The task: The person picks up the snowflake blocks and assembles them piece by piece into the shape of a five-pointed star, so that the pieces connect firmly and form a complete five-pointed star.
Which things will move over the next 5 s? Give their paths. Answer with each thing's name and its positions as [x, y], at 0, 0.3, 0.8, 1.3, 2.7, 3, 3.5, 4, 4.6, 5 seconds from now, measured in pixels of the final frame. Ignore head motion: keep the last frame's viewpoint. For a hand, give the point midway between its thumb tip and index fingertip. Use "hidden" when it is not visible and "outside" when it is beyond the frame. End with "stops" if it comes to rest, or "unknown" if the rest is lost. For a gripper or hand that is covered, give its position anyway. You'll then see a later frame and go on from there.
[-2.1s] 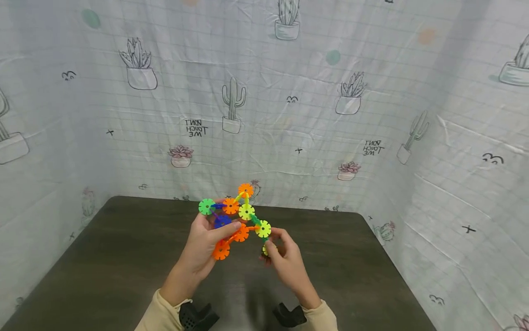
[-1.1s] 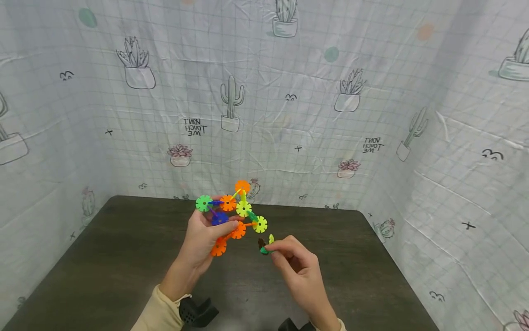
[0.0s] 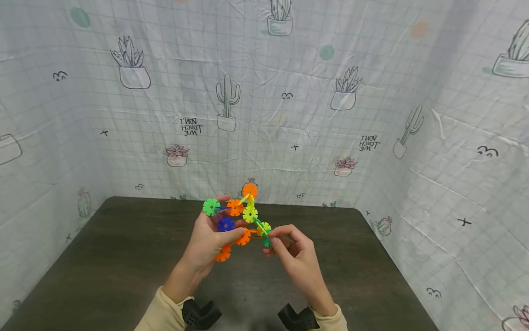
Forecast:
multicolored snowflake block star frame: [237, 221] [237, 221] [239, 225] [236, 225] [234, 227] [239, 231] [249, 224] [254, 218] [252, 213] [249, 212]
dark green and yellow snowflake block pair: [265, 237] [265, 238] [263, 238] [260, 242] [260, 247] [262, 251] [268, 248] [270, 243] [263, 241] [259, 241]
left hand: [247, 214] [247, 213] [249, 216] [248, 212] [247, 215] [252, 219] [256, 222] [258, 239] [271, 232] [268, 232]
right hand: [278, 237] [277, 236] [275, 235] [271, 239] [279, 229] [269, 238] [277, 232] [282, 226] [278, 227] [275, 230]

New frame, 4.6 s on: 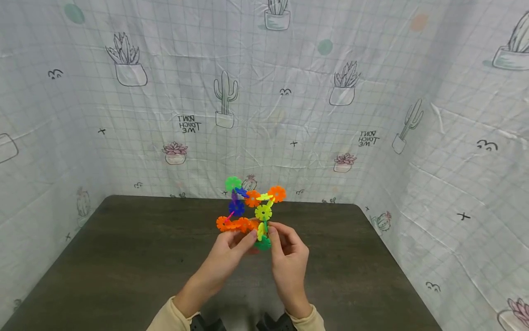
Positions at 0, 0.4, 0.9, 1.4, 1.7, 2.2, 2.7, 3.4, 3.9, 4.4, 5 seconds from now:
multicolored snowflake block star frame: [250, 211] [248, 209] [250, 207] [249, 210] [248, 211] [237, 206] [243, 207] [243, 207] [244, 201] [251, 198] [252, 196]
dark green and yellow snowflake block pair: [262, 238] [258, 238] [245, 244] [244, 244] [230, 242] [230, 245] [236, 245] [238, 240] [240, 237] [242, 230] [241, 228]
single yellow-green snowflake disc: hidden hidden hidden hidden hidden hidden hidden hidden [257, 238] [261, 226] [261, 221]
left hand: [270, 229] [268, 229] [261, 223] [258, 228] [258, 229] [249, 223] [253, 225] [254, 224] [256, 217] stops
right hand: [278, 224] [274, 227] [280, 227] [275, 233] [272, 235] [253, 280] outside unknown

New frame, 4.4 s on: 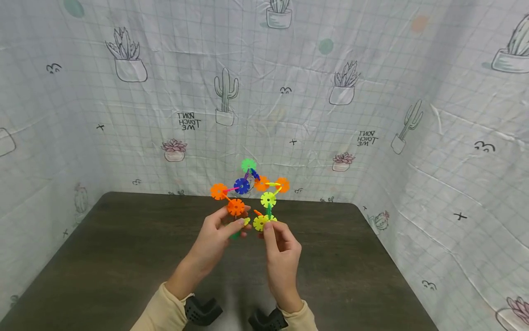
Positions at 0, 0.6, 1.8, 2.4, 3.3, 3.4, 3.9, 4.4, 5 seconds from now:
multicolored snowflake block star frame: [251, 196] [252, 194] [252, 195] [254, 195] [252, 197] [253, 197] [254, 198] [256, 201] [252, 207]
dark green and yellow snowflake block pair: [241, 228] [240, 226] [239, 229] [237, 227] [220, 227] [220, 227] [222, 225] [225, 235] [230, 247]
single yellow-green snowflake disc: [260, 223] [261, 219] [257, 222] [256, 223] [247, 224] [247, 224] [248, 221] [252, 224] [251, 233]
left hand: [257, 213] [260, 217] [258, 222] [258, 219] [252, 216] [252, 216] [252, 213] [258, 217] [258, 227]
right hand: [273, 223] [274, 221] [268, 224] [269, 225] [282, 229] [282, 227] [281, 230] [281, 232] [279, 237]

